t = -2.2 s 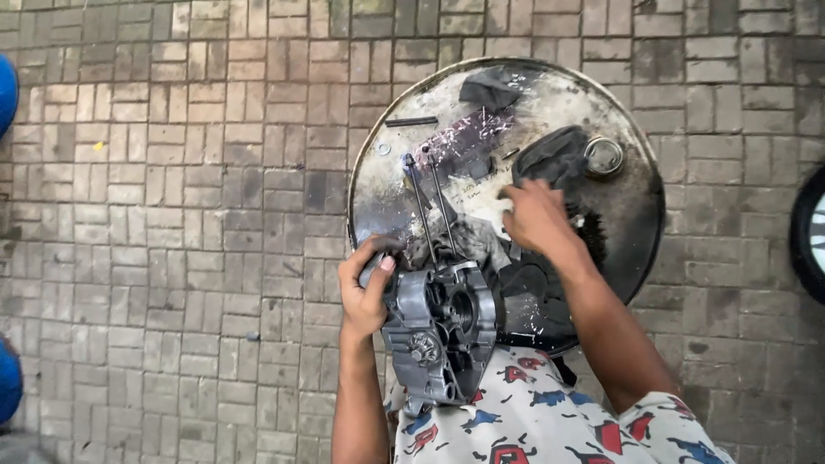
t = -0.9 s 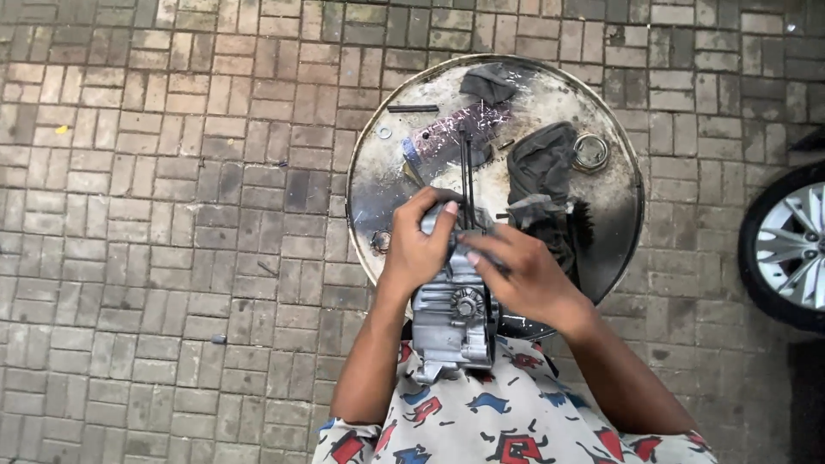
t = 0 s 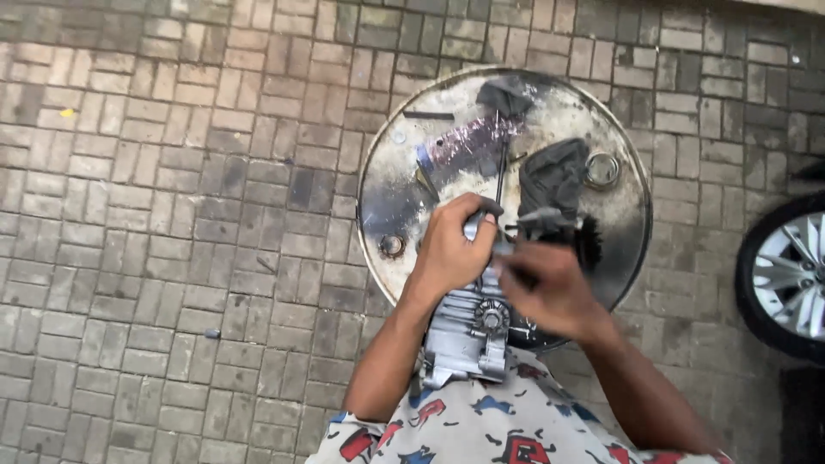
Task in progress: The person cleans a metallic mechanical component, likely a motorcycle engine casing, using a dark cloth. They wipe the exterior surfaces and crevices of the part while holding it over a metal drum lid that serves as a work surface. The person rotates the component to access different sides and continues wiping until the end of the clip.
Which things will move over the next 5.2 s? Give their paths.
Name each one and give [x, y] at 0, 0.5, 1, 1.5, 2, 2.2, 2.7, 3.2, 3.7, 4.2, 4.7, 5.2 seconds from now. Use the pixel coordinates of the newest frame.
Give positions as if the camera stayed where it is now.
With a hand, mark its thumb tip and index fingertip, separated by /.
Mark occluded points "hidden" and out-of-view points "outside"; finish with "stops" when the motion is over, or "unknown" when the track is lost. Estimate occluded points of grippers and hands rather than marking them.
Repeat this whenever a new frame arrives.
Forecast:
small dark folded cloth: [518, 271] [515, 259] [524, 245] [532, 247] [539, 238] [519, 237] [512, 256] [529, 269] [519, 275] [528, 272] [529, 283] [527, 277]
left hand: [488, 217]/[502, 215] [481, 215]/[490, 212] [488, 222]/[499, 221] [498, 232]/[504, 232] [497, 230]/[505, 229] [488, 226]/[498, 223] [493, 225]/[500, 221] [495, 223]/[507, 217] [491, 219]/[503, 217] [501, 221]/[510, 217] stops
right hand: [496, 271]/[496, 276] [495, 262]/[498, 262] [501, 243]/[507, 254] [506, 247]/[517, 256] [517, 243]/[520, 248] [524, 248]/[516, 229] [497, 271]/[495, 256] [515, 286]/[524, 278] [499, 276]/[514, 282] [502, 279]/[523, 277] [512, 288]/[526, 291] [512, 274]/[518, 273]

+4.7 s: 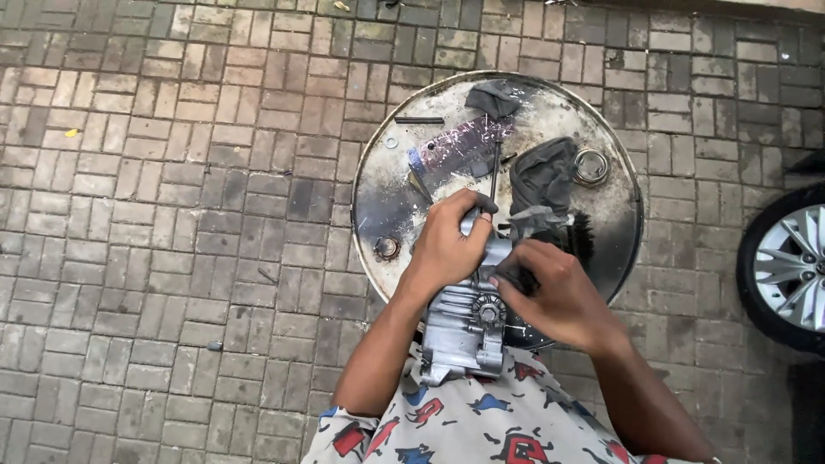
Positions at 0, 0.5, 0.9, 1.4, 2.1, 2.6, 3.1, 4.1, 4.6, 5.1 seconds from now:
silver metal engine casing: [465, 304] [469, 300] [471, 301] [481, 303] [483, 303] [485, 301] [478, 296] [480, 297] [483, 293] [490, 304]
small dark folded cloth: [514, 273] [512, 267] [511, 271] [540, 274] [534, 271] [530, 246] [543, 249] [527, 242] [525, 248] [547, 239]
left hand: [484, 217]/[495, 213] [488, 214]/[496, 209] [491, 213]/[497, 208] [504, 217]/[508, 212] [505, 221]/[510, 214] [510, 217]/[516, 212] [503, 210]/[513, 207] [497, 210]/[506, 206] [495, 202]/[503, 201] [522, 222]/[526, 220]
right hand: [498, 278]/[511, 281] [498, 265]/[503, 263] [494, 279]/[499, 273] [518, 277]/[523, 274] [516, 281]/[520, 280] [511, 251]/[524, 251] [515, 253]/[523, 255] [504, 240]/[507, 244] [496, 243]/[503, 247] [520, 242]/[526, 241]

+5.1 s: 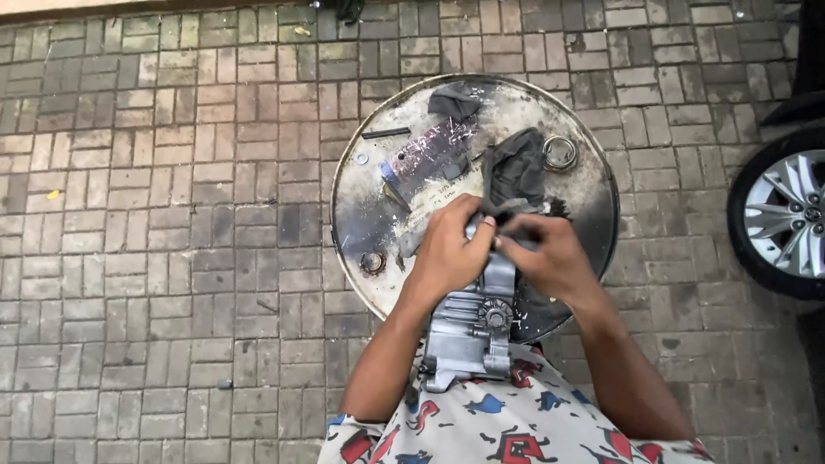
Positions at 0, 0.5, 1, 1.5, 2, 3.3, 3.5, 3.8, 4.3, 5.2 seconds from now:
silver metal engine casing: [472, 307] [474, 304] [485, 299] [503, 280] [438, 259] [460, 263] [462, 263] [456, 258] [464, 261] [482, 262]
small dark folded cloth: [518, 235] [532, 239] [567, 280] [577, 254] [527, 271] [491, 327] [483, 319] [475, 310] [492, 320] [496, 307]
left hand: [489, 222]/[494, 219] [501, 214]/[499, 215] [469, 204]/[462, 213] [461, 251]/[442, 248] [372, 286]/[381, 299] [433, 295]/[422, 300] [427, 294]/[416, 302] [420, 286]/[409, 293] [430, 287]/[414, 299] [454, 284]/[431, 296]
right hand: [493, 241]/[498, 239] [506, 246]/[515, 244] [562, 289]/[555, 265] [578, 255]/[570, 242] [499, 281]/[518, 258] [497, 348]/[471, 303] [484, 327]/[453, 278] [478, 322]/[447, 271] [498, 344]/[471, 304] [503, 327]/[478, 293]

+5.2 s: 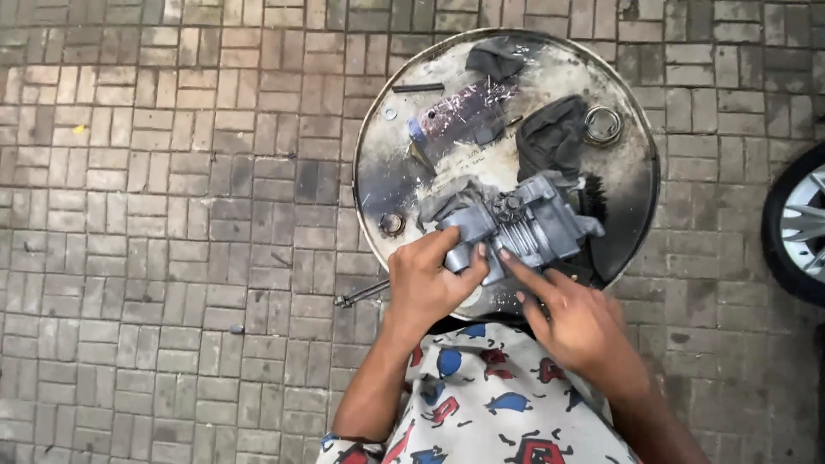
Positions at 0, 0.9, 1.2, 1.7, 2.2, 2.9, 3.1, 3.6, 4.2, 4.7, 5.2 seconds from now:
silver metal engine casing: [516, 229] [520, 229] [515, 224] [522, 223] [533, 222] [530, 220] [529, 220] [524, 216] stops
small dark folded cloth: [521, 278] [528, 277] [518, 272] [531, 271] [537, 274] [537, 270] [535, 271] [540, 262] [545, 255] [536, 261] [553, 247]
left hand: [483, 249]/[457, 260] [494, 251]/[461, 258] [477, 243]/[465, 255] [495, 239]/[479, 254] [504, 239]/[489, 254] [498, 238]/[486, 253] [497, 239]/[486, 254] [492, 235]/[482, 250] stops
right hand: [526, 299]/[503, 263] [528, 288]/[514, 263] [514, 279]/[500, 257] [524, 275]/[512, 257] [529, 284]/[515, 270] [530, 278]/[517, 263] [530, 278]/[514, 267] [532, 271]/[519, 255] [533, 257]/[520, 246] [524, 268]/[514, 259] [537, 251]/[522, 240]

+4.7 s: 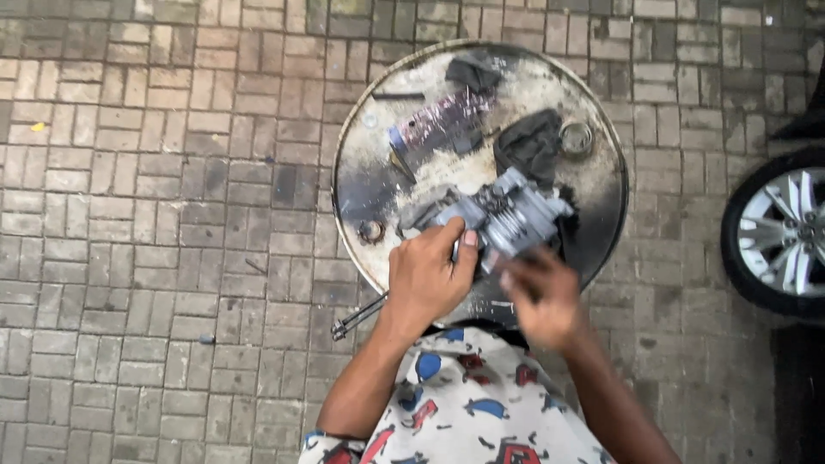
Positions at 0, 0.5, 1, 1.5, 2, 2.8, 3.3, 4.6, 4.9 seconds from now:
silver metal engine casing: [500, 222] [498, 222] [489, 216] [470, 208] [466, 204] [475, 215] [484, 218] [483, 216] [495, 221]
small dark folded cloth: [513, 268] [529, 255] [537, 234] [472, 237] [474, 223] [501, 207] [499, 219] [512, 226] [527, 258]
left hand: [472, 237]/[461, 247] [473, 240]/[463, 252] [470, 222]/[460, 229] [427, 197]/[449, 188] [437, 198]/[455, 191] [452, 208]/[466, 207] [461, 214]/[475, 212] [454, 216]/[470, 214] [482, 252]/[477, 245]
right hand: [501, 275]/[492, 267] [514, 259]/[500, 248] [521, 229]/[515, 222] [453, 256]/[453, 220] [459, 225]/[455, 223] [485, 211]/[477, 212] [483, 232]/[477, 234] [501, 228]/[496, 223] [504, 271]/[513, 262]

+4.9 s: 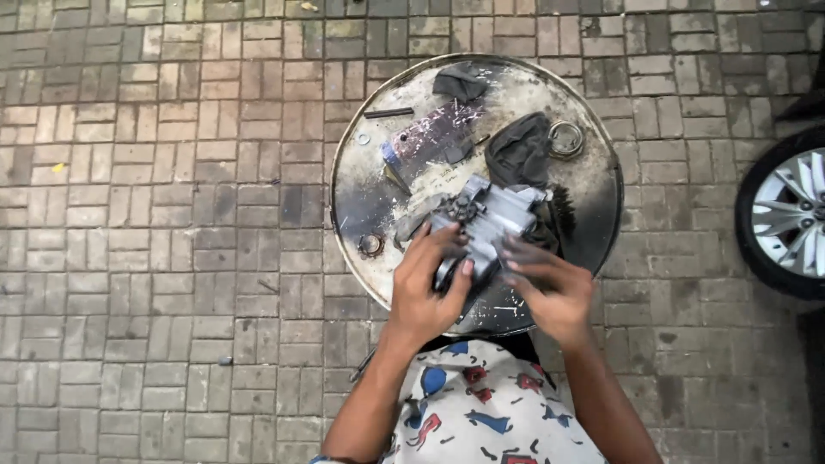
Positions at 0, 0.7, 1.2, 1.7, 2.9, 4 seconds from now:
silver metal engine casing: [480, 229] [486, 243] [505, 253] [508, 262] [509, 262] [507, 290]
small dark folded cloth: [518, 263] [534, 287] [548, 270] [552, 274] [540, 295] [522, 328]
left hand: [469, 261]/[465, 254] [471, 289]/[465, 285] [516, 304]/[512, 303] [526, 309]/[519, 306] [511, 329]/[505, 320] [506, 357]/[501, 351]
right hand: [496, 277]/[504, 268] [518, 282]/[506, 268] [536, 280]/[534, 255] [545, 280]/[528, 272] [537, 302]/[522, 285] [523, 335]/[504, 322]

